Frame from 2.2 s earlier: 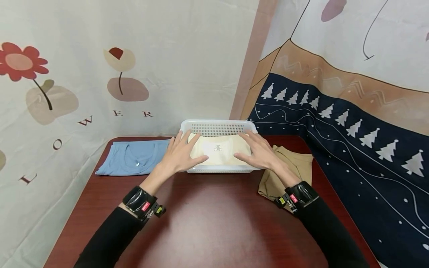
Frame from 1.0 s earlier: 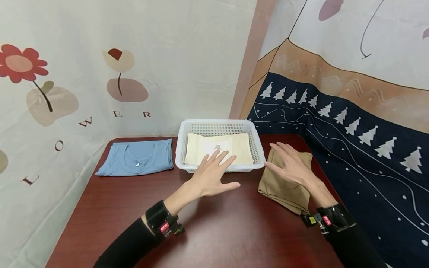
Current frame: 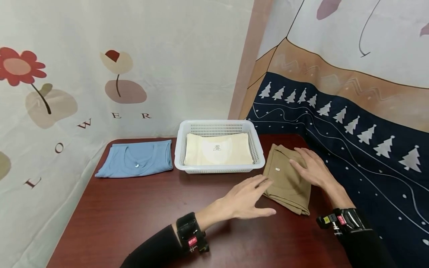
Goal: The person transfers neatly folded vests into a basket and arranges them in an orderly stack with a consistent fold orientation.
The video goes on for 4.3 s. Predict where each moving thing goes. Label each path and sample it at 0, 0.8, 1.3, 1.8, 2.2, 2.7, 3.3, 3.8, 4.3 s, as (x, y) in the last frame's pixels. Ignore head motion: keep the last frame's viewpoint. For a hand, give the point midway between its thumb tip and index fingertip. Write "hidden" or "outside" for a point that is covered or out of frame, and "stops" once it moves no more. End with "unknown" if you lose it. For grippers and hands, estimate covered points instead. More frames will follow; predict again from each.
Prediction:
khaki folded vest: (287, 178) (287, 178) (287, 178) (288, 178) (288, 179) (289, 182) (289, 190) (286, 194) (282, 197)
left hand: (275, 196) (272, 192) (272, 192) (272, 192) (276, 194) (273, 195) (268, 195) (262, 191) (258, 190)
right hand: (295, 154) (296, 155) (297, 153) (295, 153) (295, 155) (296, 162) (299, 171) (300, 180) (300, 183)

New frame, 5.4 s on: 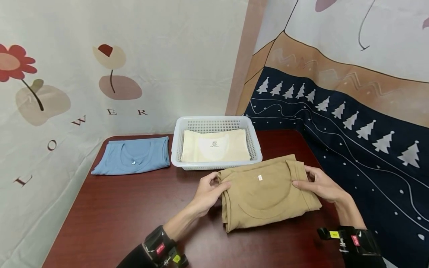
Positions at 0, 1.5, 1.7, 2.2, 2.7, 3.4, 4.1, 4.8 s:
khaki folded vest: (265, 192) (220, 149) (217, 143) (214, 137) (215, 140) (215, 144) stops
left hand: (231, 184) (184, 131) (182, 125) (181, 118) (186, 124) (189, 126) (189, 133) (189, 135)
right hand: (295, 181) (249, 141) (246, 136) (242, 129) (241, 134) (242, 139) stops

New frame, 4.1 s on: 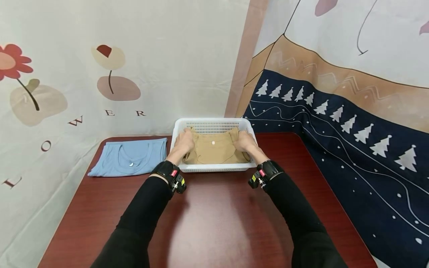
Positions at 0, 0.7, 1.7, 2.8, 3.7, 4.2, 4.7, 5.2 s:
left hand: (188, 135) (188, 136) (193, 133) (187, 132) (144, 145) (122, 149) (113, 149) (107, 150)
right hand: (238, 141) (239, 141) (233, 142) (232, 134) (208, 140) (177, 148) (148, 157) (138, 167)

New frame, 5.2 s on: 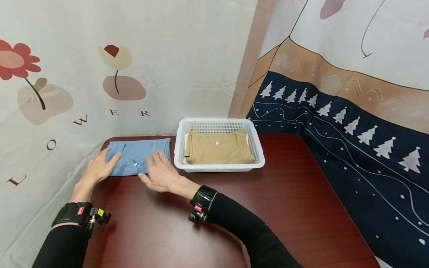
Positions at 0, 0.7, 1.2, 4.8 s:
light blue folded vest: (135, 158) (135, 158) (136, 158) (153, 134)
left hand: (112, 150) (109, 151) (104, 154) unknown
right hand: (143, 167) (154, 160) (161, 154) (190, 125)

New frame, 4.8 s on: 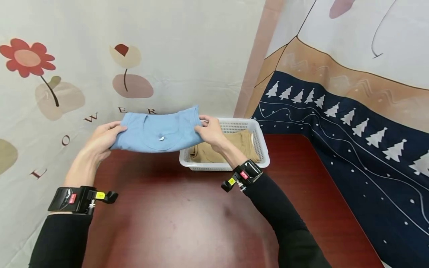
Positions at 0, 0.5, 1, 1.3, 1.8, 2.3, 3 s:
light blue folded vest: (160, 132) (187, 128) (213, 131) (221, 134) (224, 140) (223, 144) (223, 146)
right hand: (196, 123) (224, 122) (248, 126) (254, 129) (254, 134) (252, 137) (251, 145)

